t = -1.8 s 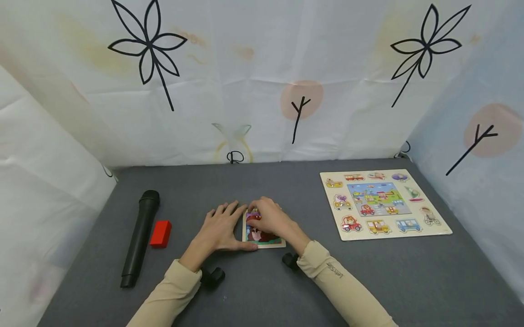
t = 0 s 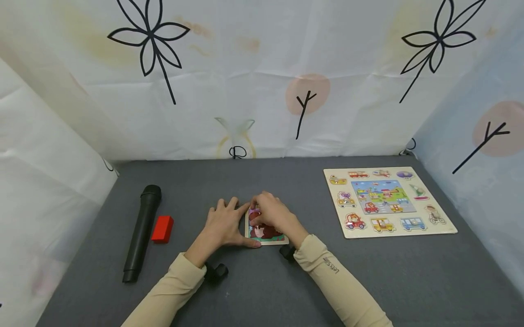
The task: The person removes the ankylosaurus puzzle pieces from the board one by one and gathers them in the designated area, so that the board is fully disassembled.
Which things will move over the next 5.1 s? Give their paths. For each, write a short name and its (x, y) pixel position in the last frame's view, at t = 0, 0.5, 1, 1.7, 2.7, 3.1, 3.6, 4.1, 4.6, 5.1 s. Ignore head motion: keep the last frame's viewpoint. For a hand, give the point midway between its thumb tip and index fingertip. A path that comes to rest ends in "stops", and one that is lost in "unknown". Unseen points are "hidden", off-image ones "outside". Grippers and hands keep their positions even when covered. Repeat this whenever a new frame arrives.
purple and red corner puzzle piece: (255, 213) (255, 213) (256, 212) (256, 213) (286, 193) (290, 196) stops
right hand: (249, 220) (248, 217) (251, 216) (253, 214) (286, 194) (291, 197) (291, 198) (290, 197) (272, 200) (257, 210)

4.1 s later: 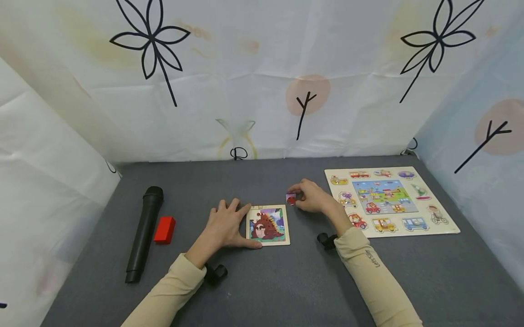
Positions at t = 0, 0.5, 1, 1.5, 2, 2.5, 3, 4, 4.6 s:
purple and red edge puzzle piece: (267, 214) (267, 214) (267, 214) (267, 213) (268, 213) (266, 212) (267, 212) (266, 213) (276, 206)
right hand: (291, 198) (273, 200) (258, 211) (258, 218) (258, 219) (257, 219) (258, 216) (256, 218) (268, 208)

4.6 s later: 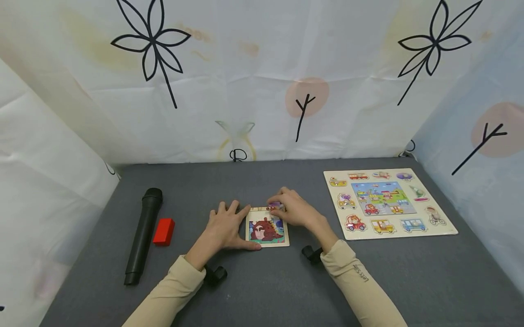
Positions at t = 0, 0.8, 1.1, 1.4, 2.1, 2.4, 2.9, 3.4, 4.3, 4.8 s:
purple and red edge puzzle piece: (275, 207) (303, 197) (306, 198) stops
right hand: (267, 210) (296, 199) (300, 200) (300, 200) (300, 200) (294, 201) (275, 210) (270, 222) stops

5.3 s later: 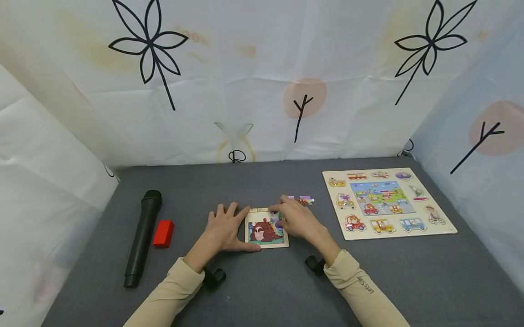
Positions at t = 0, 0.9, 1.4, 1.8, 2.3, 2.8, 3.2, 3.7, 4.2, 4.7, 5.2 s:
purple, white and green corner puzzle piece: (277, 216) (281, 211) (303, 201) (315, 200) stops
right hand: (272, 218) (277, 210) (300, 198) (312, 198) (318, 198) (318, 198) (314, 197) (290, 205) (268, 213) (254, 222) (248, 229)

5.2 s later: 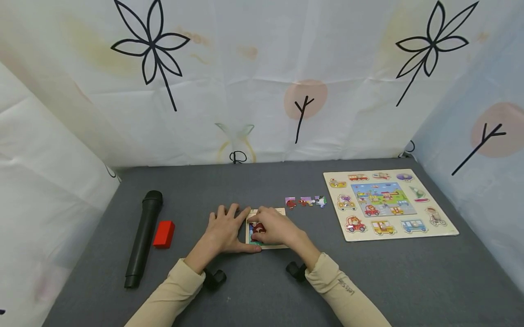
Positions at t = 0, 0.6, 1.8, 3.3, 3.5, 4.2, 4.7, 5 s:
dinosaur face edge puzzle piece: (256, 228) (256, 228) (258, 225) (293, 216) stops
right hand: (248, 230) (248, 232) (250, 229) (289, 216) (289, 216) (284, 215) (268, 222) (260, 230)

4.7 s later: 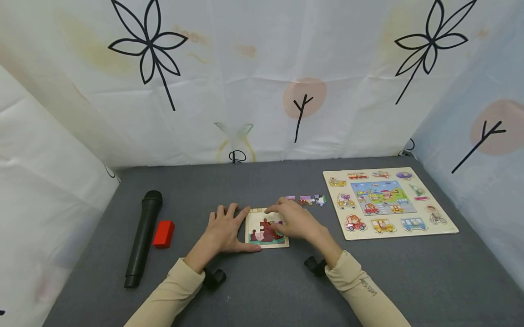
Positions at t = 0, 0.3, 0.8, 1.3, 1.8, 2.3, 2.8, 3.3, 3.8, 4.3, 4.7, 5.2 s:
dark red dinosaur body puzzle piece: (266, 226) (266, 226) (267, 226) (267, 226) (267, 225) (266, 224) (266, 225) (266, 227) (279, 219) (300, 211) (307, 212) (309, 213)
right hand: (268, 221) (260, 229) (259, 232) (260, 234) (260, 232) (261, 232) (260, 231) (262, 228) (274, 220) (298, 213) (305, 214) (306, 214)

